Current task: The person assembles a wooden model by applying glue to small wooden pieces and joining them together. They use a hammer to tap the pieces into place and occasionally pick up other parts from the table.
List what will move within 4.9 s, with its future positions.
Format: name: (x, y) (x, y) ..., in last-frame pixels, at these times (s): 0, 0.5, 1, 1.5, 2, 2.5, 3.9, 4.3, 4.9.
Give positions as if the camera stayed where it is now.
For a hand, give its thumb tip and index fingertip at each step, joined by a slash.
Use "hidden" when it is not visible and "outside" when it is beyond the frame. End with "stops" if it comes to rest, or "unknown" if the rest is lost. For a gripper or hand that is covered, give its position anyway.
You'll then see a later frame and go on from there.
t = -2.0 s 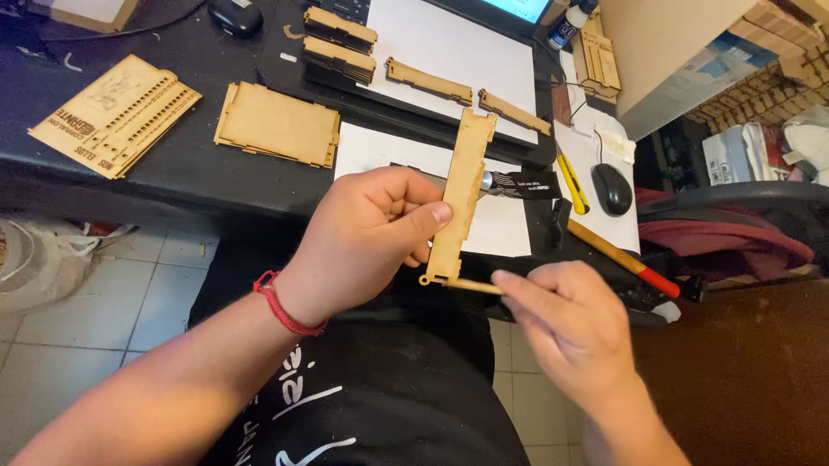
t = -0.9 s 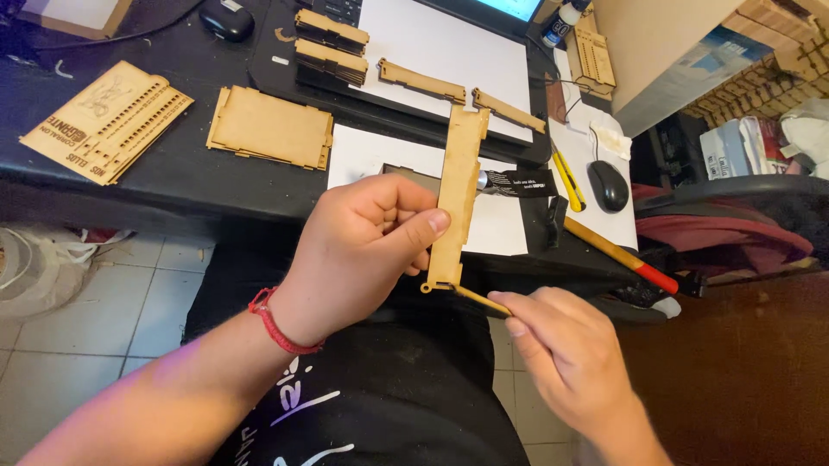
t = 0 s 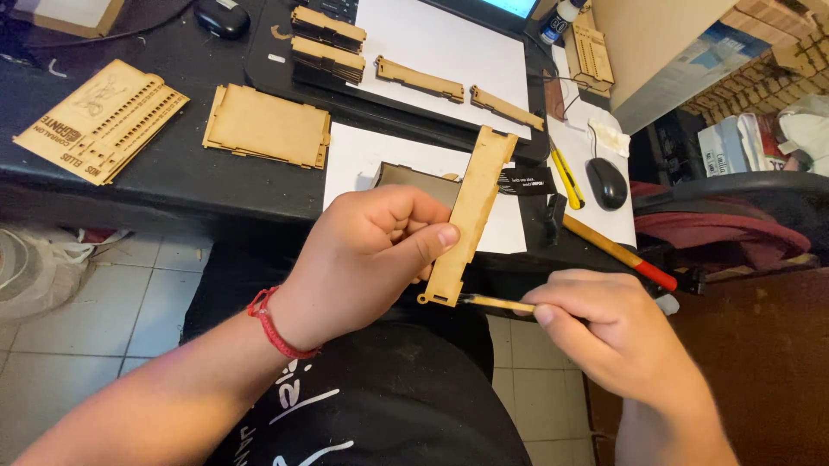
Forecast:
long wooden side strip with eyelet: (471, 215) (474, 224) (473, 243) (482, 252) (477, 252) (476, 248) (478, 282) stops
thin wooden glue stick: (508, 306) (504, 286) (499, 284) (493, 312) (484, 307) (488, 297) (536, 256) (539, 262) (543, 269)
left hand: (449, 233)/(444, 245) (455, 237)/(454, 247) (457, 246)/(462, 263) (464, 253)/(472, 264) (462, 254)/(464, 266) (461, 253)/(462, 263) (467, 283)/(469, 295) stops
right hand: (541, 305)/(529, 313) (530, 292)/(512, 293) (518, 287)/(502, 268) (516, 320)/(488, 324) (499, 313)/(493, 294) (507, 307)/(488, 291) (553, 259)/(551, 246) (567, 273)/(555, 258) (583, 281)/(566, 268)

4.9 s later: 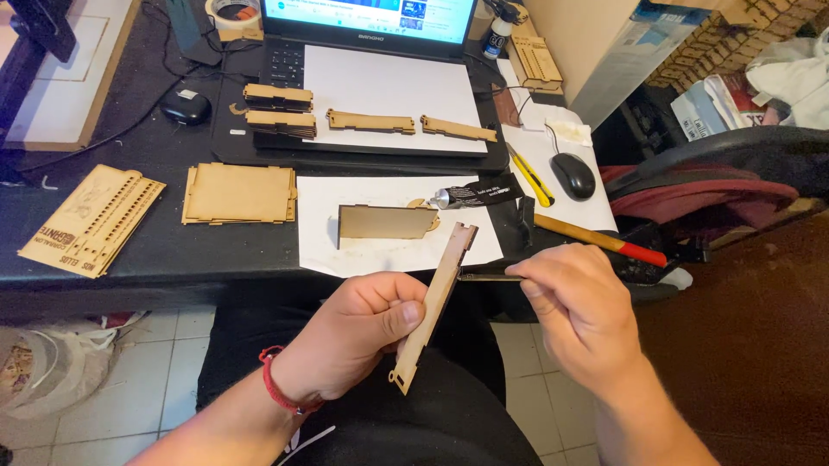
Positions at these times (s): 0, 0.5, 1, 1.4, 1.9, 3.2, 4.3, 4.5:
long wooden side strip with eyelet: (435, 304) (394, 267) (312, 215) (324, 196) (398, 215) (399, 238) stops
thin wooden glue stick: (499, 277) (599, 225) (456, 228) (452, 223) (459, 230) stops
left hand: (420, 310)/(431, 315) (382, 281)/(389, 279) (309, 239)/(309, 235) (305, 225)/(314, 205) (379, 227)/(388, 220) (357, 241)/(357, 193) (371, 249)/(365, 194) (351, 245)/(354, 199)
right hand: (528, 282)/(513, 273) (595, 231)/(592, 235) (464, 232)/(458, 222) (465, 221)/(464, 215) (463, 266)/(440, 282) (436, 236)/(424, 253) (433, 226)/(428, 262) (430, 225)/(427, 261)

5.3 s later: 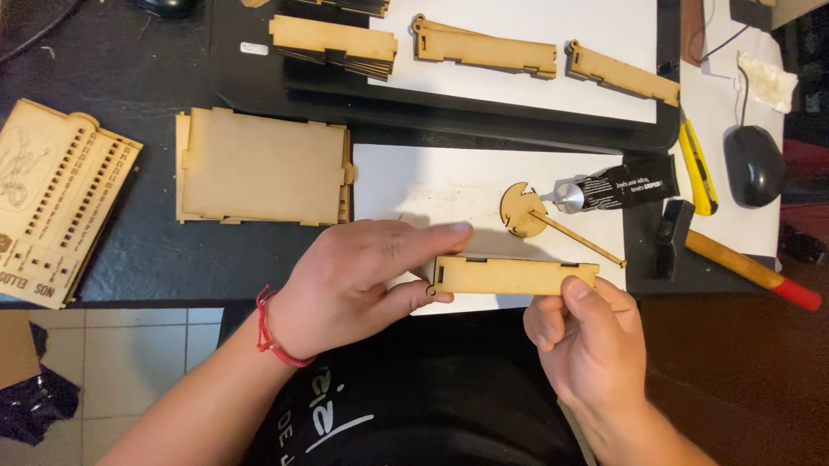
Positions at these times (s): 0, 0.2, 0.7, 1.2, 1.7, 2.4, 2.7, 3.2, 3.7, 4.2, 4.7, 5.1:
long wooden side strip with eyelet: (516, 277) (513, 277) (515, 275) (509, 279) (507, 278) (507, 266) (483, 272) (482, 271) (485, 272) (478, 268) (481, 273) (487, 270)
wooden box panel with attached end wall: (508, 258) (509, 261) (510, 254) (504, 257) (503, 254) (507, 243) (476, 247) (481, 248) (472, 252) (470, 244) stops
left hand: (442, 287)/(461, 232) (438, 284)/(463, 268) (438, 283)/(463, 269) (437, 284)/(460, 264) (434, 285)/(458, 263) (439, 281)/(467, 261) (456, 308)/(464, 263) (467, 274)/(453, 214) (435, 285)/(446, 239) (439, 294)/(453, 266) (442, 290)/(458, 266) (448, 281)/(461, 261)
right hand: (569, 280)/(554, 328) (570, 281)/(557, 327) (608, 315)/(598, 301) (571, 274)/(587, 270) (561, 281)/(582, 271) (529, 337)/(560, 281) (477, 301)/(498, 270) (482, 296)/(493, 264) (481, 292)/(497, 263) (475, 287)/(490, 257) (481, 292)/(498, 263) (494, 285)/(503, 262)

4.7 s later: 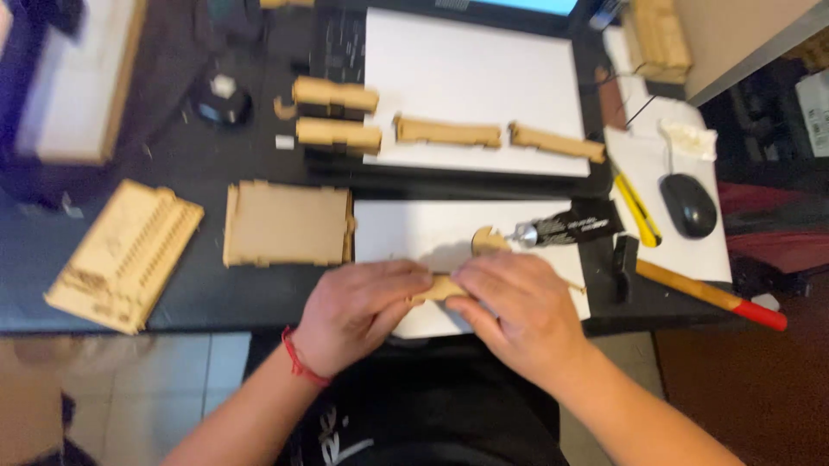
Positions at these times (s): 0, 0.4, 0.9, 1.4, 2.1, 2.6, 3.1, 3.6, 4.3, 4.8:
long wooden side strip with eyelet: (444, 287) (451, 288) (474, 289) (472, 284) (472, 294) (465, 289) (462, 289) (482, 289) (473, 290) (470, 288)
wooden box panel with attached end wall: (442, 273) (446, 272) (472, 275) (469, 272) hidden hidden hidden hidden hidden (468, 275)
hammer with red-tipped wooden handle: (697, 289) (697, 289) (697, 289) (686, 299) (566, 307) (525, 302) (521, 303) (514, 310) (551, 310) (731, 309)
left hand: (417, 303)/(428, 285) (423, 299)/(431, 283) (420, 302)/(426, 282) (420, 304)/(423, 266) (424, 310)/(428, 270) (426, 304)/(412, 290) (427, 304)/(409, 293) (423, 308)/(421, 275) stops
right hand: (444, 302)/(455, 279) (455, 297)/(461, 280) (688, 281)/(674, 239) (717, 338)/(706, 293) (610, 356)/(590, 296) (571, 347)/(552, 295) (569, 350)/(549, 297) (560, 356)/(538, 303) (587, 362)/(570, 313) (736, 342)/(732, 307)

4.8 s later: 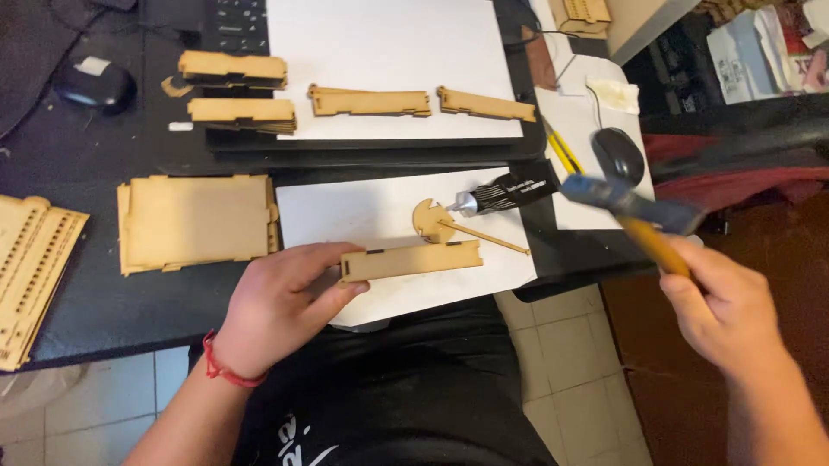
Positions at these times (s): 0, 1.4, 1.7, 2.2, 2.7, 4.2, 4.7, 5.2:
long wooden side strip with eyelet: (411, 260) (451, 237) (448, 227) (442, 240) (434, 246) (394, 299) (404, 287) (449, 286)
wooden box panel with attached end wall: (407, 247) hidden hidden hidden hidden (443, 362) (452, 334) (488, 337)
hammer with red-tipped wooden handle: (661, 249) (633, 236) stops
left hand: (359, 288)/(357, 253) (440, 249)/(447, 229) (423, 232)/(432, 213) (418, 250)/(425, 226) (411, 266)/(420, 234) (398, 329)/(405, 288) (393, 338)/(402, 290) (405, 408)/(411, 345)
right hand: (667, 278)/(661, 246) (460, 256)/(471, 234) (470, 243)/(466, 226) (473, 259)/(464, 236) (477, 285)/(461, 215) (423, 342)/(431, 352) (439, 318)/(439, 324) (490, 304)/(459, 282)

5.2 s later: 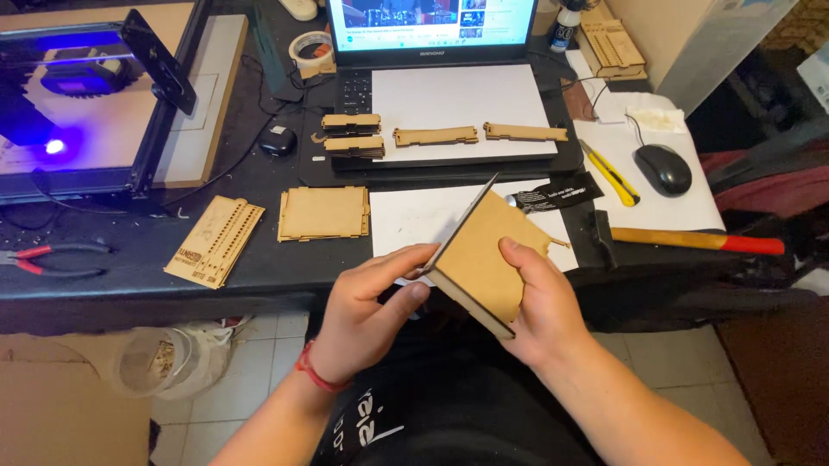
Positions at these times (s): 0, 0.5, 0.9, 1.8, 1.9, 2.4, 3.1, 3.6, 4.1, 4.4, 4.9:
long wooden side strip with eyelet: (462, 221) (466, 237) (452, 292) (460, 246) (468, 248) (491, 270) (513, 283) (494, 273) (471, 259) (471, 263) (465, 280)
wooden box panel with attached end wall: (492, 259) (494, 277) (494, 341) (460, 306) (466, 307) (488, 310) (504, 320) (489, 315) (475, 322) (474, 322) (482, 313)
left hand: (428, 288)/(432, 247) (440, 291)/(439, 264) (443, 327)/(466, 272) (449, 265)/(462, 229) (457, 276)/(465, 225) (482, 298)/(482, 249) (487, 308)/(501, 263) (482, 303)/(488, 254) (455, 283)/(468, 245) (454, 285)/(467, 248) (461, 335)/(449, 244)
right hand: (496, 242)/(481, 237) (499, 257)/(488, 257) (463, 290)/(477, 306) (497, 303)/(498, 250) (511, 294)/(502, 249) (505, 289)/(497, 259) (526, 300)/(512, 303) (500, 308)/(500, 263) (505, 319)/(506, 266) (504, 317)/(504, 272) (533, 301)/(535, 255)

